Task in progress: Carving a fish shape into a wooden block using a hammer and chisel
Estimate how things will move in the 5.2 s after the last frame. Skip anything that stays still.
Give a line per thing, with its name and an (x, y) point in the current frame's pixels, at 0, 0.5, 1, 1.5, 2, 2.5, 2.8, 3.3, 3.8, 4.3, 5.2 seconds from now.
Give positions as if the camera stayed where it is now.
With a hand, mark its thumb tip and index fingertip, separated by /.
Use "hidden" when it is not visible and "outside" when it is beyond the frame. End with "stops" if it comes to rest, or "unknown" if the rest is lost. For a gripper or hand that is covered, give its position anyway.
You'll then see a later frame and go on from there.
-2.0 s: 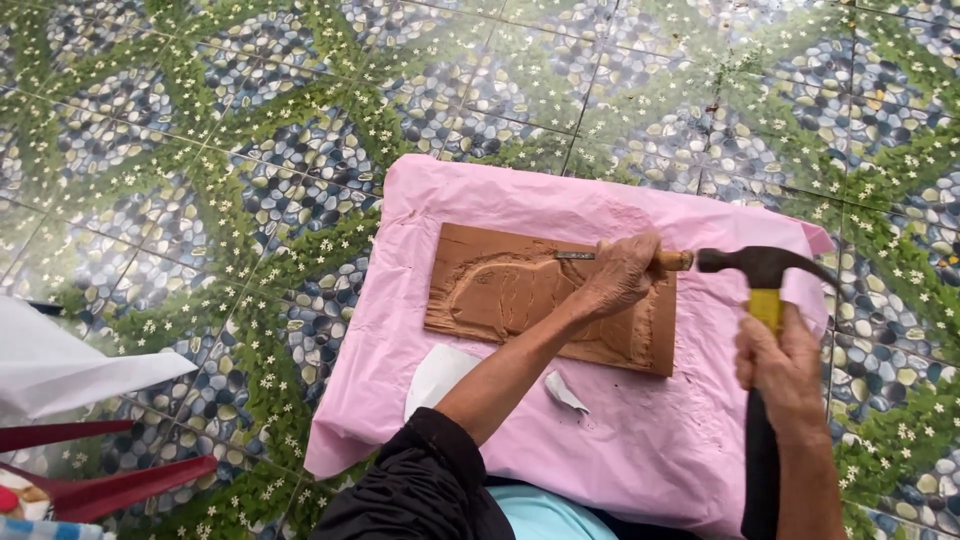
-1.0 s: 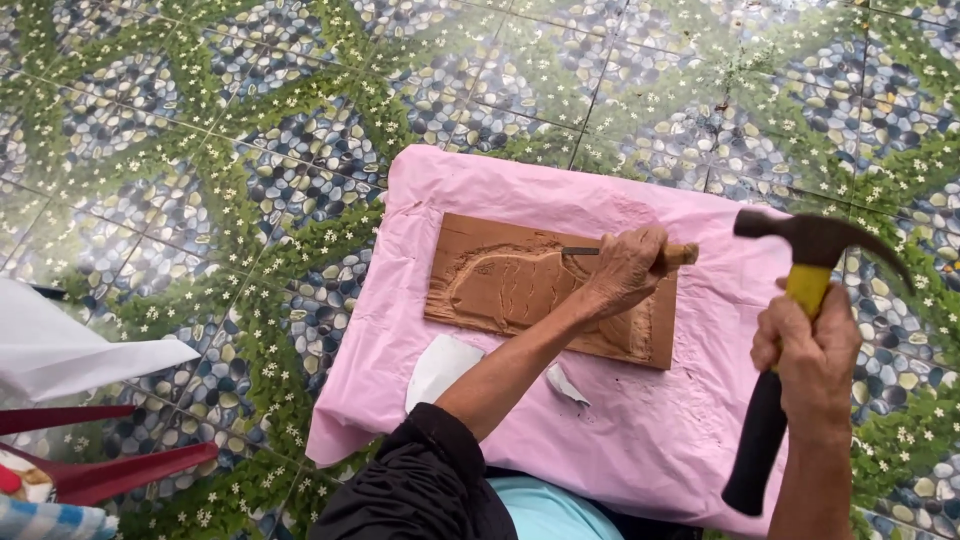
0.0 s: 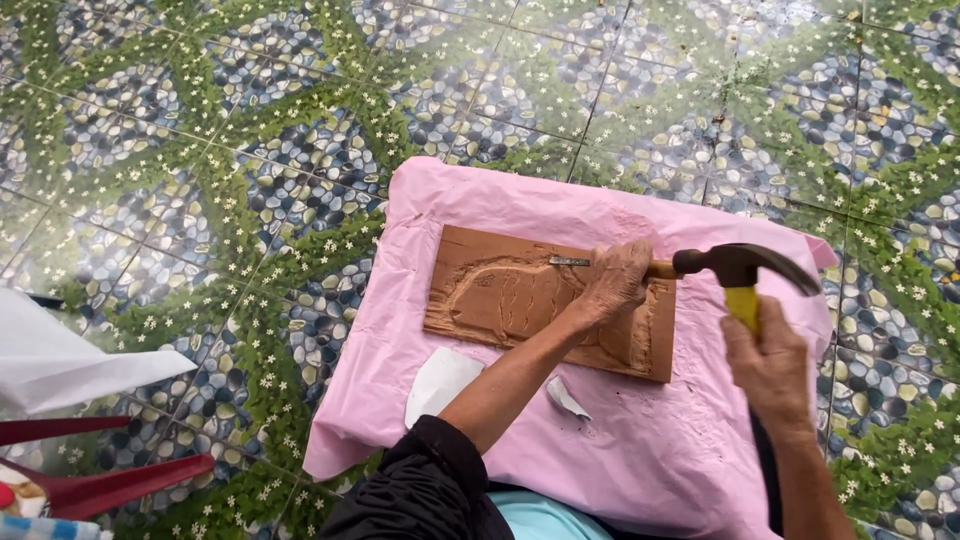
claw hammer with yellow and black handle: (746, 333) (774, 342) (745, 390) (727, 422) (686, 432) (701, 451) (698, 439) (690, 419) (691, 417) (720, 402) (785, 287)
wood-handled chisel: (615, 266) (628, 269) (617, 280) (604, 293) (593, 293) (595, 299) (595, 280) (599, 220) (623, 249) (618, 243) (611, 241)
left hand: (649, 263)/(648, 260) (687, 273)/(663, 273) (679, 288)/(646, 292) (650, 308)/(631, 309) (630, 327)/(619, 312) (629, 320)/(620, 321) (643, 293)/(621, 300) (635, 218)/(644, 203) (684, 261)/(669, 243) (678, 255)/(663, 237) (646, 234)/(644, 235)
right hand: (727, 325)/(733, 307) (756, 328)/(760, 316) (727, 380)/(728, 362) (707, 406)/(718, 406) (666, 423)/(677, 411) (680, 442)/(695, 429) (675, 433)/(684, 414) (675, 407)/(671, 395) (677, 407)/(673, 395) (709, 392)/(703, 379) (767, 262)/(770, 254)

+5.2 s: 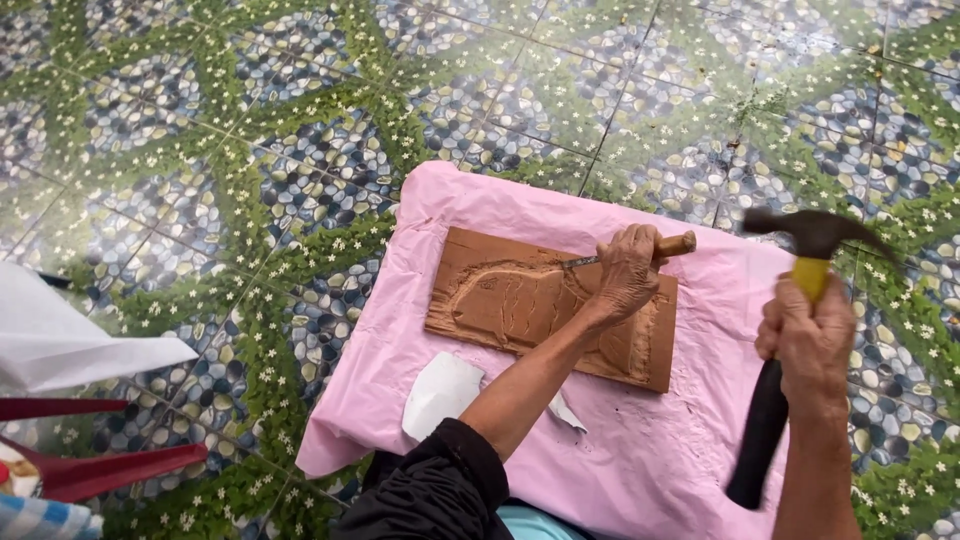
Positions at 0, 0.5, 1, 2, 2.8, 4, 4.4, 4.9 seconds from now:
claw hammer with yellow and black handle: (801, 307) (771, 315) (786, 291) (762, 279) (759, 292) (681, 386) (704, 405) (686, 411)
wood-handled chisel: (627, 253) (627, 250) (623, 251) (620, 247) (610, 250) (403, 249) (401, 250) (563, 260)
left hand: (663, 249)/(660, 249) (660, 245)/(657, 243) (655, 245)/(651, 240) (635, 248)/(646, 236) (625, 255)/(635, 239) (432, 258)/(425, 246) (431, 261)/(429, 241) (614, 269)/(603, 272)
right hand: (784, 282)/(788, 274) (753, 289)/(755, 290) (767, 267)/(771, 262) (741, 261)/(742, 246) (736, 274)/(739, 270) (665, 358)/(674, 359) (689, 378)/(699, 383) (674, 384)/(681, 383)

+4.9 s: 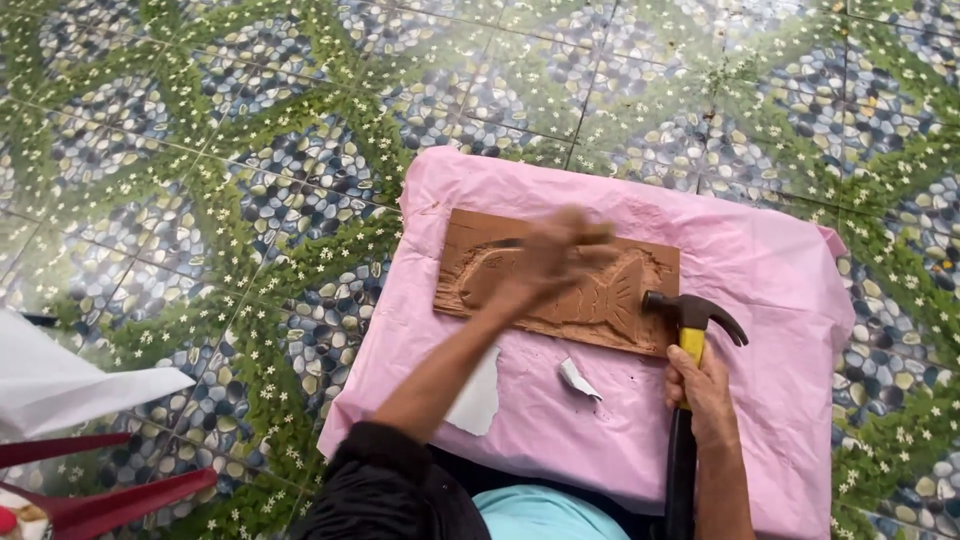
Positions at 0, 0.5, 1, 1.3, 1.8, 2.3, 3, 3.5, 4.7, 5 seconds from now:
claw hammer with yellow and black handle: (687, 372) (686, 371) (691, 364) (693, 361) (729, 317) (735, 271) (738, 266) (758, 260) (729, 274) (736, 274)
wood-handled chisel: (552, 239) (543, 241) (634, 260) (620, 238) (620, 234) (611, 231) (605, 226) (605, 227) (591, 228) (593, 231)
left hand: (603, 241)/(593, 246) (589, 252)/(577, 236) (680, 275)/(669, 262) (672, 240)/(648, 238) (664, 225)/(651, 230) (646, 210)/(639, 216) (633, 218)/(631, 211) (629, 224)/(628, 210) (615, 222)/(617, 213) (618, 227)/(618, 217)
right hand: (673, 347)/(680, 346) (670, 340)/(701, 331) (661, 351)/(699, 314) (677, 373)/(700, 369) (707, 330)/(730, 315) (723, 285)/(737, 247) (730, 277)/(735, 248) (740, 271)/(749, 250) (708, 279)/(710, 260) (713, 285)/(717, 260)

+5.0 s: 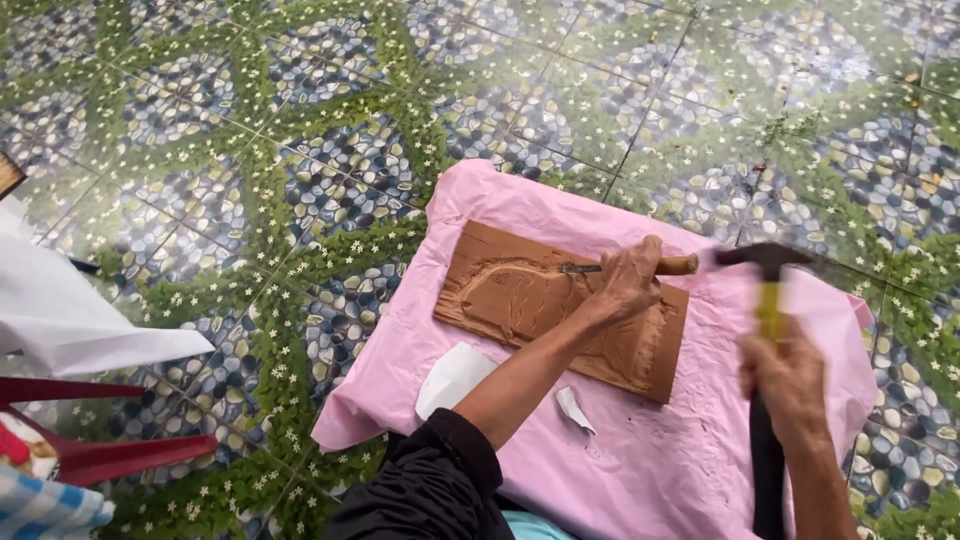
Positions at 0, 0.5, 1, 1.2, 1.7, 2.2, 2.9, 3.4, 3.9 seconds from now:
claw hammer with yellow and black handle: (770, 336) (776, 331) (801, 318) (757, 327) (769, 334) (763, 420) (763, 451) stops
wood-handled chisel: (629, 267) (619, 262) (617, 267) (609, 265) (602, 256) (405, 286) (417, 282) (396, 308) (316, 408)
wooden block with fish carving: (561, 310) (561, 310) (561, 310) (561, 310) (561, 310) (561, 310) (545, 299) (564, 327) (561, 417)
left hand: (655, 266)/(656, 257) (644, 263)/(647, 254) (643, 269)/(644, 257) (637, 263)/(636, 255) (631, 256)/(631, 247) (436, 284)/(421, 288) (441, 288)/(432, 278) (432, 312)/(430, 292) (384, 405)/(381, 357)
right hand: (745, 341)/(753, 317) (754, 341)/(758, 314) (773, 324)/(786, 305) (740, 337)/(743, 310) (750, 339)/(756, 318) (761, 434)/(786, 428) (625, 361)/(655, 347) (689, 413)/(711, 383) (732, 516)/(753, 472)

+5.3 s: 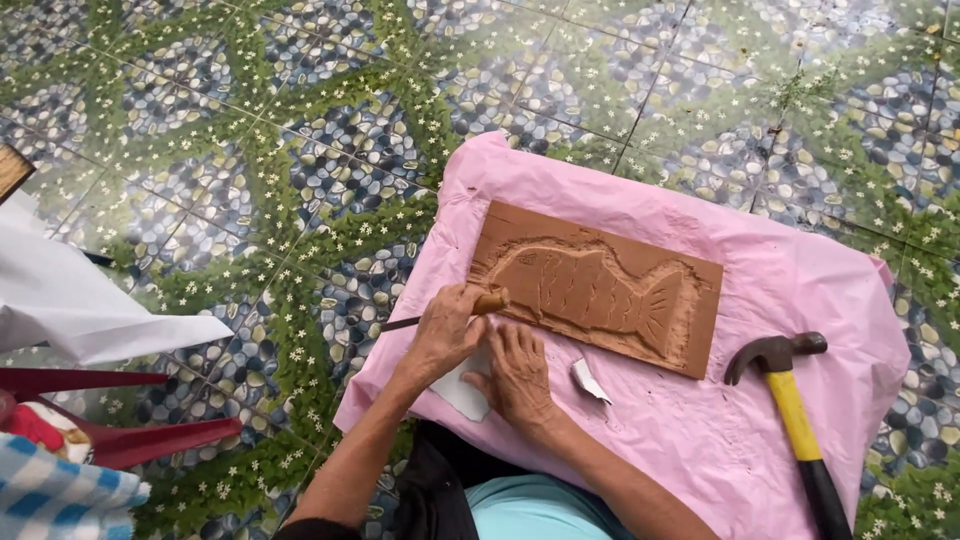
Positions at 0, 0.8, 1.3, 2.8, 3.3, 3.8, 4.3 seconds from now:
wood-handled chisel: (446, 314) (486, 359) (456, 344) (553, 328) stops
large white sandpaper piece: (465, 382) (546, 371) (510, 371) (489, 348) stops
small folded sandpaper scrap: (590, 381) hidden hidden (603, 258) (574, 254) (610, 236) (583, 252)
left hand: (484, 324)/(485, 304) (541, 396)/(535, 343) (506, 357)/(494, 322) (576, 324)/(577, 302) stops
right hand: (467, 381)/(485, 324) (527, 418)/(530, 382) (599, 372)/(592, 358) (615, 247)/(608, 250) (596, 242)/(592, 249) (621, 236)/(617, 237) (602, 237)/(597, 244)

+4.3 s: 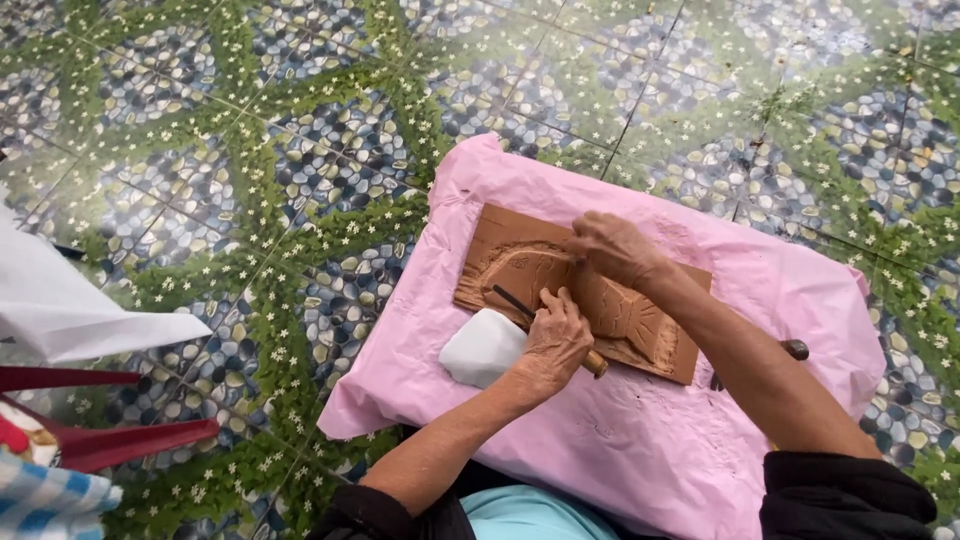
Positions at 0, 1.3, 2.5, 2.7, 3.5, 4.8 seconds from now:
small folded sandpaper scrap: (574, 255) (609, 251) hidden hidden hidden hidden
right hand: (590, 241)/(586, 247) (623, 251)/(622, 255) (617, 256)/(613, 262) (634, 307)/(643, 313) (631, 289)/(632, 287) (606, 282)/(608, 286)

